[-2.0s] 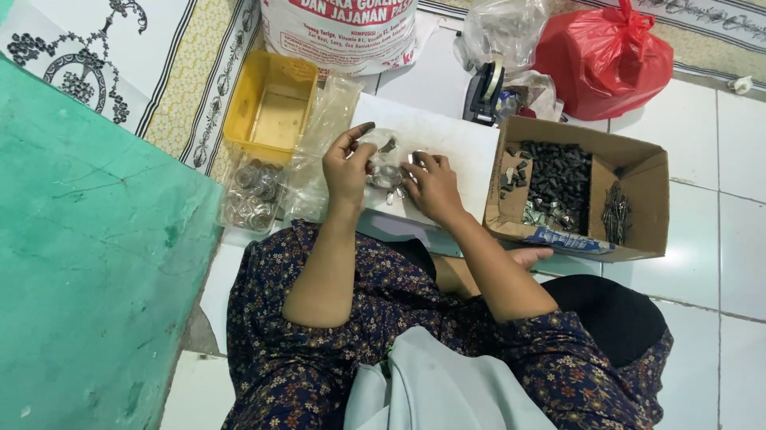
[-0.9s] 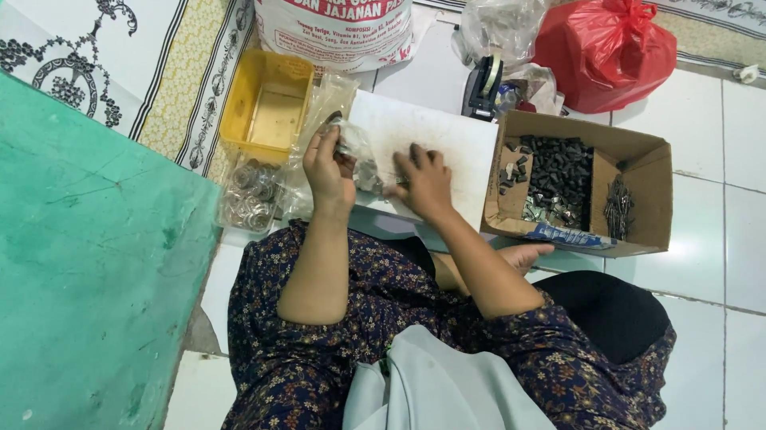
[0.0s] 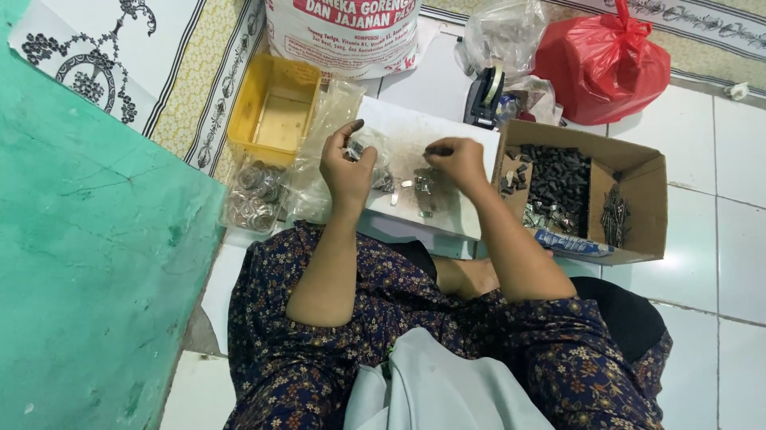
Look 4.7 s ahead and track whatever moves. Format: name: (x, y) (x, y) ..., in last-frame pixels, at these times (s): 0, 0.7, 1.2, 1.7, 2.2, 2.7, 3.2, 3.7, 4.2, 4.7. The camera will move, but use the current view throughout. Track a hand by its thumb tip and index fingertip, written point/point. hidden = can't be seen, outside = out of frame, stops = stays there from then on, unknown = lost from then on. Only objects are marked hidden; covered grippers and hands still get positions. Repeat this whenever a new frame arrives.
small clear plastic bag of metal parts: (372, 165) (376, 161) (379, 154) (372, 157) (385, 185) (391, 186) (386, 184) (389, 182) (392, 166) (386, 173)
bunch of small silver metal clips: (424, 188) (424, 188) (411, 186) (421, 191) (432, 196) (430, 194) (441, 205) stops
left hand: (372, 155)/(363, 125) (370, 144)/(365, 124) (372, 119)/(373, 120) (361, 129)/(364, 129) (370, 154)/(371, 157) (371, 163)/(376, 164) (378, 182)/(366, 162) (380, 166)/(374, 149) (379, 146)/(375, 132) (358, 162)/(357, 159)
right hand: (430, 158)/(429, 149) (380, 132)/(367, 113) (391, 204)/(406, 166) (388, 179)/(385, 161) (429, 210)/(422, 197) (424, 204)/(419, 188) (424, 155)/(428, 141) (376, 158)/(372, 144) (390, 147)/(396, 121) (407, 133)/(405, 121)

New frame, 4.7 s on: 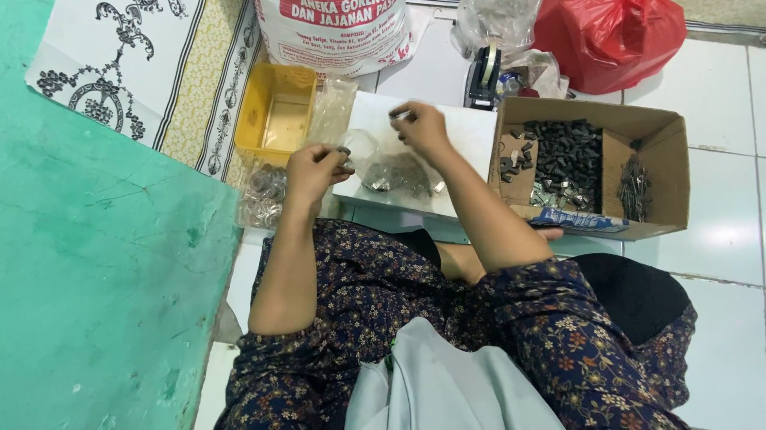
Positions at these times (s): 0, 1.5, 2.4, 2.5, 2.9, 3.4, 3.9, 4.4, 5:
small clear plastic bag of metal parts: (372, 164) (385, 153) (378, 155) (375, 156) (384, 160) (382, 161) (385, 162) (403, 169) (399, 169)
left hand: (343, 156)/(344, 153) (374, 141)/(374, 144) (353, 140)/(350, 135) (344, 142)/(342, 137) (364, 149)/(365, 145) (362, 156)/(363, 154) (365, 157)/(365, 154) (389, 170)/(390, 168) (384, 170)/(386, 168)
right hand: (396, 123)/(393, 112) (428, 175)/(424, 171) (412, 129)/(403, 117) (430, 170)/(428, 149) (424, 188)/(426, 164) (426, 185)/(417, 166) (410, 198)/(413, 180) (430, 224)/(423, 197) (452, 216)/(442, 213)

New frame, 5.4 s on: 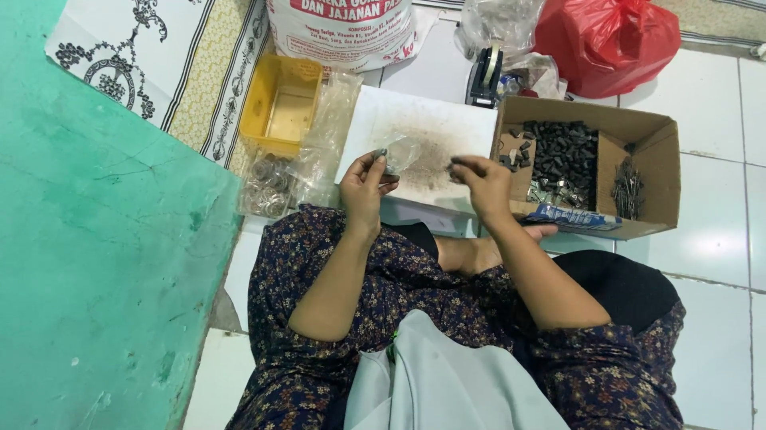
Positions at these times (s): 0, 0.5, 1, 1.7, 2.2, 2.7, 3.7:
small clear plastic bag of metal parts: (399, 158) (391, 160) (403, 165) (437, 161) (433, 167) (425, 168) (427, 169)
left hand: (382, 159)/(384, 157) (375, 156)/(376, 151) (388, 149)/(390, 145) (450, 204)/(428, 176) (444, 180)/(424, 175) (435, 149)/(427, 136) (415, 136)/(416, 127)
right hand: (452, 168)/(453, 158) (398, 144)/(395, 131) (424, 165)/(428, 157) (445, 147)/(452, 131) (449, 118)/(459, 106) (437, 102)/(447, 83) (445, 136)/(447, 127)

